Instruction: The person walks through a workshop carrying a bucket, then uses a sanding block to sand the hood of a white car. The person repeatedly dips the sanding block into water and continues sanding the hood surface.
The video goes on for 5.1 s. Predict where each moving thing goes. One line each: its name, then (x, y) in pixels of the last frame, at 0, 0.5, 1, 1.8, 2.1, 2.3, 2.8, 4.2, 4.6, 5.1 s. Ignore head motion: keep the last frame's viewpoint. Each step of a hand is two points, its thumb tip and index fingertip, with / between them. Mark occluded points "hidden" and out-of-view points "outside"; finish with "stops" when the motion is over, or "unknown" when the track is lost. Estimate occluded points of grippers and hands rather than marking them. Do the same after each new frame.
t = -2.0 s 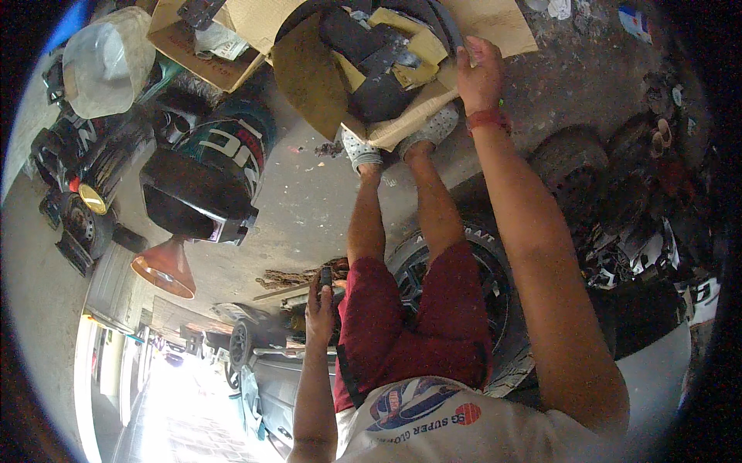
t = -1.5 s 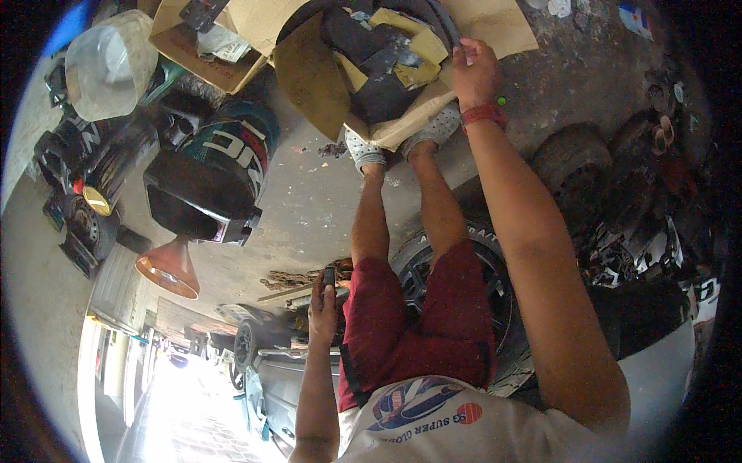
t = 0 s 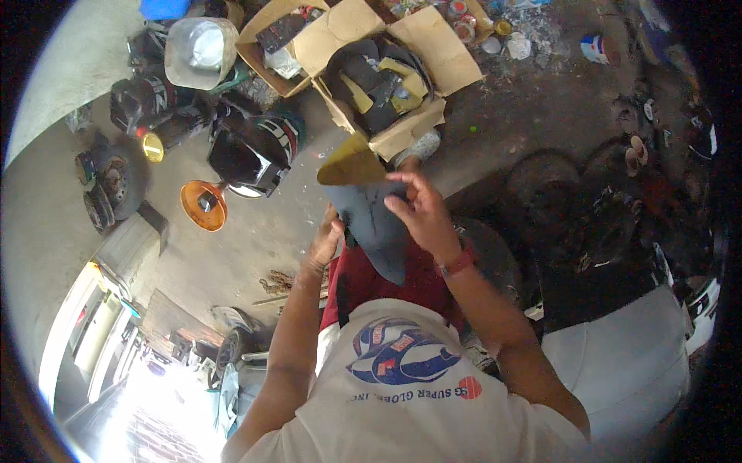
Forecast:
black sanding block: (348, 235) (361, 252) (277, 299) (208, 338) (196, 345) (188, 351) (198, 357) hidden hidden (157, 351)
gray sandpaper with yellow backing: (371, 211) (392, 195) (325, 223) (211, 267) (194, 291) (187, 306) (187, 325) (164, 340) (154, 336) (153, 344)
left hand: (342, 220)/(350, 202) (370, 219)/(374, 198) (266, 281)/(271, 257) (187, 336)/(183, 320) (182, 343)/(181, 333) (181, 352)/(182, 344) (191, 359)/(191, 352) (166, 355)/(166, 351) (158, 352)/(159, 349) (154, 350)/(155, 348)
right hand: (388, 202)/(392, 175) (413, 179)/(419, 172) (268, 270)/(275, 260) (165, 309)/(165, 304) (160, 321)/(160, 316) (159, 333)/(160, 329) (171, 352)/(171, 350) (153, 355)/(153, 354) (144, 350)/(144, 349) (144, 355)/(144, 354)

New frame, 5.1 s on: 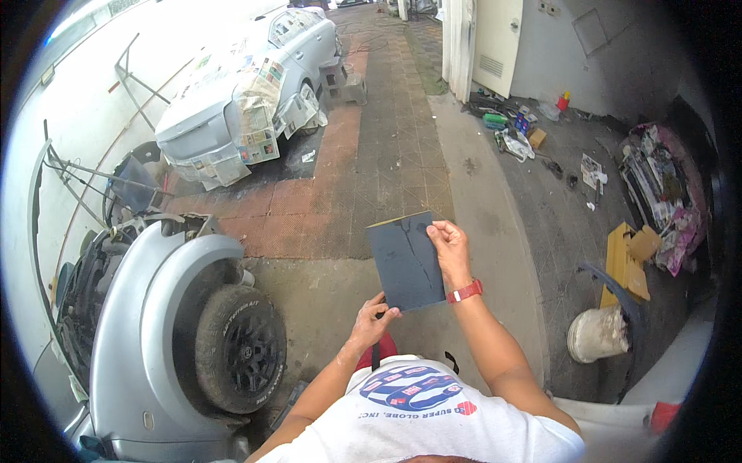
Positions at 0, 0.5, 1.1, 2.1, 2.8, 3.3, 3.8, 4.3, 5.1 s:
black sanding block: (381, 310) hidden hidden hidden hidden hidden (340, 34) (343, 27) (348, 21)
gray sandpaper with yellow backing: (406, 263) (380, 156) (399, 99) (382, 48) (375, 39) (373, 36) (357, 31) (358, 26) (360, 24)
left hand: (396, 312)/(396, 314) (365, 170)/(366, 179) (384, 89)/(381, 98) (377, 52)/(378, 60) (380, 39)/(373, 45) (373, 36)/(371, 42) (350, 34)/(344, 32) (347, 28)/(347, 29) (352, 22)/(350, 24)
right hand: (429, 228)/(428, 227) (396, 132)/(396, 133) (409, 88)/(409, 91) (387, 38)/(387, 40) (377, 32)/(377, 34) (370, 30)/(369, 32) (361, 25)/(361, 26) (355, 19)/(354, 20) (353, 21)/(353, 23)

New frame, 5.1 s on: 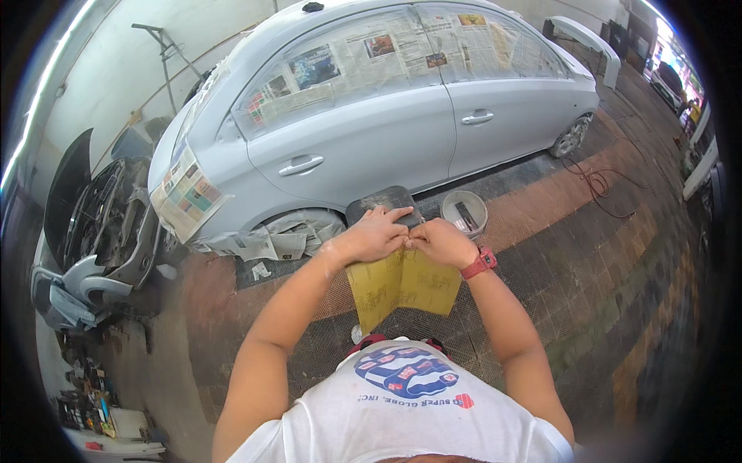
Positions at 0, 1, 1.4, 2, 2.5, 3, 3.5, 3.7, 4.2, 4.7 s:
black sanding block: (408, 219) hidden hidden hidden hidden (192, 325) (184, 288) (177, 265) (192, 263) (205, 262)
gray sandpaper with yellow backing: (401, 281) (403, 301) (400, 308) (381, 307) (277, 316) (190, 299) (184, 267) (174, 246) (177, 220) (197, 239)
yellow-backed sandpaper half sheet: hidden hidden hidden hidden (351, 306) (252, 206) (185, 113) (185, 118) (177, 134) (177, 134)
left hand: (404, 243)/(404, 236) (355, 271)/(367, 280) (359, 278)/(372, 288) (344, 306)/(350, 313) (258, 312)/(272, 316) (179, 307)/(189, 307) (171, 274)/(181, 278) (162, 255)/(173, 256) (179, 234)/(180, 227) (202, 245)/(208, 242)
right hand: (409, 244)/(413, 242) (443, 260)/(436, 260) (442, 284)/(436, 280) (432, 282)/(426, 273) (356, 286)/(355, 281) (240, 201)/(239, 187) (177, 114)/(178, 102) (177, 131)/(181, 119) (182, 199)/(184, 198) (186, 239)/(197, 231)

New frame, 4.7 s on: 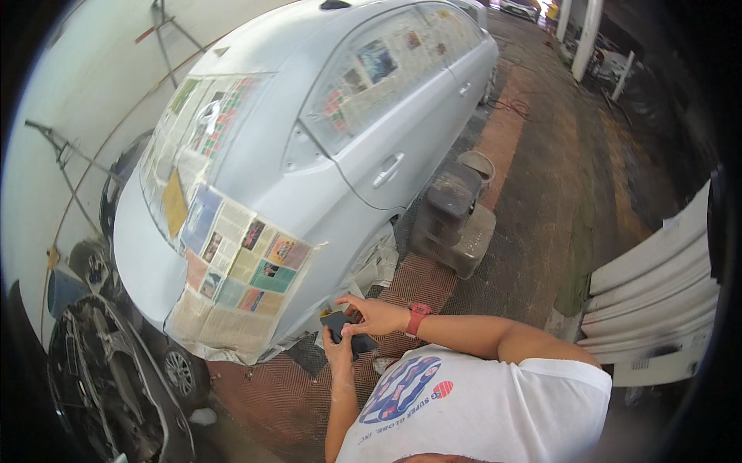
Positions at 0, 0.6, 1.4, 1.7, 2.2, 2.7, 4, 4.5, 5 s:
gray sandpaper with yellow backing: (337, 322) (472, 307) (523, 279) (519, 279) (521, 276) (523, 268) (524, 277) (528, 265) (527, 260)
left hand: (346, 325)/(330, 322) (462, 302)/(452, 299) (513, 274)/(500, 270) (510, 272)/(497, 271) (503, 274)/(497, 291) (510, 282)/(502, 299) (505, 263)/(502, 270) (517, 274)/(512, 281) (523, 283)/(509, 288)
right hand: (345, 326)/(342, 307) (482, 290)/(478, 285) (536, 255)/(533, 258) (531, 257)/(528, 260) (534, 252)/(531, 254) (538, 246)/(535, 248) (534, 261)/(534, 268) (540, 251)/(541, 259) (540, 249)/(540, 255)

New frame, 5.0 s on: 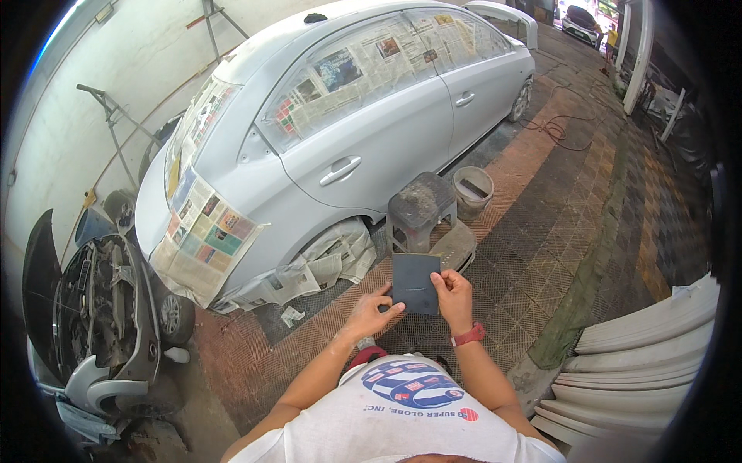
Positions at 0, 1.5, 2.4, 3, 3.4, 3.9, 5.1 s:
black sanding block: hidden (406, 278) (391, 300) (360, 262) (365, 260) (371, 239) (373, 141)
gray sandpaper with yellow backing: (416, 284) (399, 322) (404, 334) (402, 265) (402, 262) (400, 253) (373, 140)
left hand: (402, 306)/(395, 308) (400, 293)/(398, 292) (379, 303)/(383, 307) (369, 269)/(374, 268) (377, 266)/(381, 264) (375, 250)/(378, 254) (372, 143)/(366, 139)
right hand: (433, 276)/(435, 284) (417, 294)/(419, 285) (437, 303)/(436, 306) (429, 262)/(431, 261) (427, 259)/(428, 259) (412, 247)/(413, 228) (371, 147)/(374, 144)

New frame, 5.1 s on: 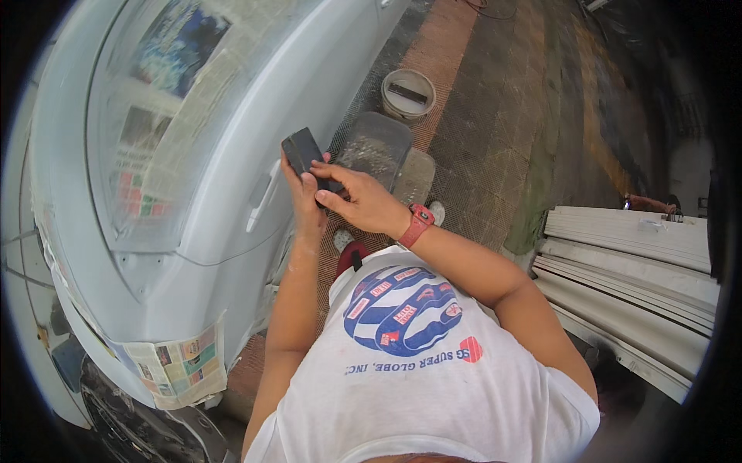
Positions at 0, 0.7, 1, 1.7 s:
black sanding block: (311, 162) (413, 210) (404, 308) (427, 297)
gray sandpaper with yellow backing: (311, 160) (412, 208) (403, 307) (427, 296)
left hand: (313, 168)/(288, 147) (420, 208)/(390, 197) (416, 301)/(397, 304) (437, 294)/(418, 299)
right hand: (324, 194)/(318, 173) (463, 177)/(447, 176) (542, 175)/(540, 171) (494, 148)/(489, 141)

